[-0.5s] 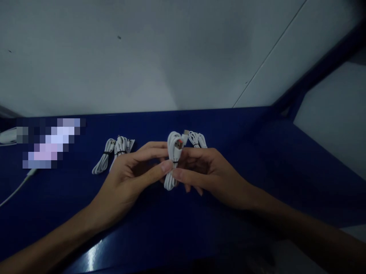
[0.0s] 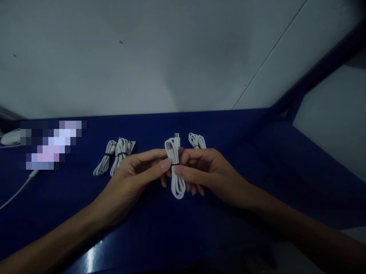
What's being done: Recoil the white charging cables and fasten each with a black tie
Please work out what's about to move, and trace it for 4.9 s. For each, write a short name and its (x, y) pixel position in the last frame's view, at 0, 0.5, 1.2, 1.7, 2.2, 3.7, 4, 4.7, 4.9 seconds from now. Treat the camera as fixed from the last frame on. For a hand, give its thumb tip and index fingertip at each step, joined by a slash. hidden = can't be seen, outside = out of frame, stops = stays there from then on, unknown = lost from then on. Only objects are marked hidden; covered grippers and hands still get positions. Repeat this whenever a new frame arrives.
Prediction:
coiled white charging cable: (176, 165) (173, 170) hidden (218, 147) (212, 149) stops
left hand: (171, 161)/(181, 153) (175, 165)/(175, 155) (174, 161)/(177, 148) (173, 160)/(178, 151) (173, 162)/(177, 152) (174, 165)/(178, 154) (175, 168)/(179, 160) (167, 168)/(170, 178) (167, 169)/(166, 177)
right hand: (173, 175)/(180, 182) (167, 182)/(175, 183) (191, 144)/(198, 146) (209, 144)/(216, 147) (208, 143)/(212, 149) (239, 122)/(242, 120) (239, 110)/(240, 114) (166, 182)/(163, 167) (165, 183)/(172, 182)

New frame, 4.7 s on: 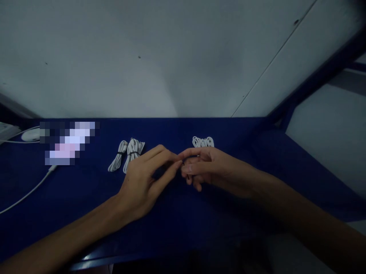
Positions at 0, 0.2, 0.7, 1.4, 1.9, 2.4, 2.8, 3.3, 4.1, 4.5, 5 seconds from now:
black twist tie: hidden (180, 170) (185, 168) (186, 162) hidden hidden hidden hidden hidden hidden hidden
left hand: (179, 164)/(181, 172) (178, 165)/(177, 172) (183, 167)/(185, 169) (184, 162)/(184, 166) (186, 166)/(186, 157) (185, 166)/(186, 156) (184, 166)/(186, 156) (184, 166)/(186, 156) (183, 163)/(183, 154) (133, 125)/(126, 136) (145, 147)/(125, 160)
right hand: (179, 174)/(174, 163) (177, 176)/(181, 176) (188, 174)/(188, 178) (194, 167)/(192, 170) (238, 132)/(236, 134) (241, 130)/(243, 131) (238, 131)/(241, 133) (237, 131)/(239, 130) (244, 123)/(247, 130) (201, 132)/(205, 143) (157, 171)/(168, 184)

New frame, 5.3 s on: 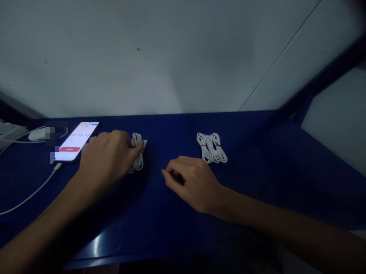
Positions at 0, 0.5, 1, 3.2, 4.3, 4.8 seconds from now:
coiled white charging cable: (137, 149) (176, 150) (185, 157) (178, 149) stops
left hand: (145, 141)/(129, 154) (181, 147)/(174, 148) (182, 152)/(192, 161) (185, 154)/(182, 147) stops
right hand: (164, 172)/(172, 184) (182, 140)/(180, 147) (182, 132)/(182, 143) unknown

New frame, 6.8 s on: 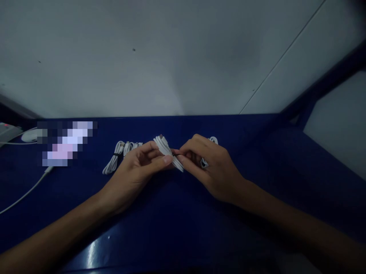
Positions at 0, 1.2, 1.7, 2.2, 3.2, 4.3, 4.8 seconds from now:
coiled white charging cable: (168, 153) (172, 160) (172, 161) (169, 157) (168, 156) (168, 155) (170, 157)
left hand: (174, 158)/(177, 154) (172, 157)/(183, 162) (173, 155)/(183, 162) (177, 161)/(177, 163) (175, 159)/(179, 153) (174, 160)/(175, 152) (178, 164)/(175, 161)
right hand: (180, 157)/(181, 163) (182, 159)/(176, 161) (186, 159)/(179, 160) (182, 153)/(180, 160) (187, 154)/(184, 160) (186, 152)/(181, 154) (192, 151)/(182, 160)

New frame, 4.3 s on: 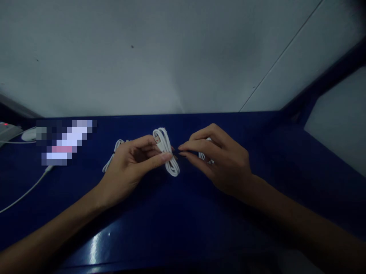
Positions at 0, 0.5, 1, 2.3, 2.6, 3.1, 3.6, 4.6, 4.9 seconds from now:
left hand: (173, 158)/(174, 150) (176, 161)/(174, 158) (173, 163)/(171, 157) (174, 162)/(174, 155) (175, 161)/(172, 159) (173, 161)/(174, 155) (174, 155)/(175, 149) (174, 162)/(174, 152) (174, 163)/(172, 153)
right hand: (185, 149)/(180, 151) (191, 148)/(181, 157) (180, 153)/(182, 161) (179, 157)/(181, 157) (179, 158)/(180, 158) (180, 156)/(181, 156) (185, 153)/(184, 155) (182, 154)/(179, 153) (177, 158)/(178, 156)

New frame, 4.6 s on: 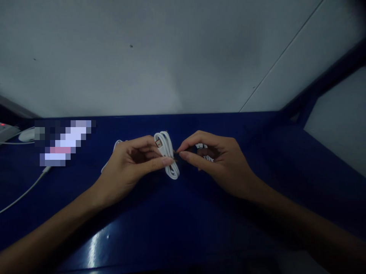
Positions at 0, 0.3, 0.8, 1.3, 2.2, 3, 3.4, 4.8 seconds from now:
coiled white charging cable: (167, 155) (167, 156) (167, 156) (167, 156) (167, 158) (163, 156) (159, 151) (142, 155)
black twist tie: (176, 155) (174, 159) (174, 160) (175, 161) (175, 160) (170, 162) (169, 165) (173, 158)
left hand: (174, 163)/(173, 153) (174, 164)/(171, 154) (173, 165)/(169, 158) (172, 165)/(168, 159) (174, 163)/(169, 161) (170, 154)/(178, 156) (166, 146)/(175, 148) (173, 155)/(172, 160)
right hand: (182, 155)/(178, 154) (177, 160)/(178, 158) (177, 160)/(179, 163) (177, 162)/(180, 166) (178, 161)/(177, 163) (177, 164)/(175, 165) (177, 165)/(174, 168) (180, 158)/(174, 165)

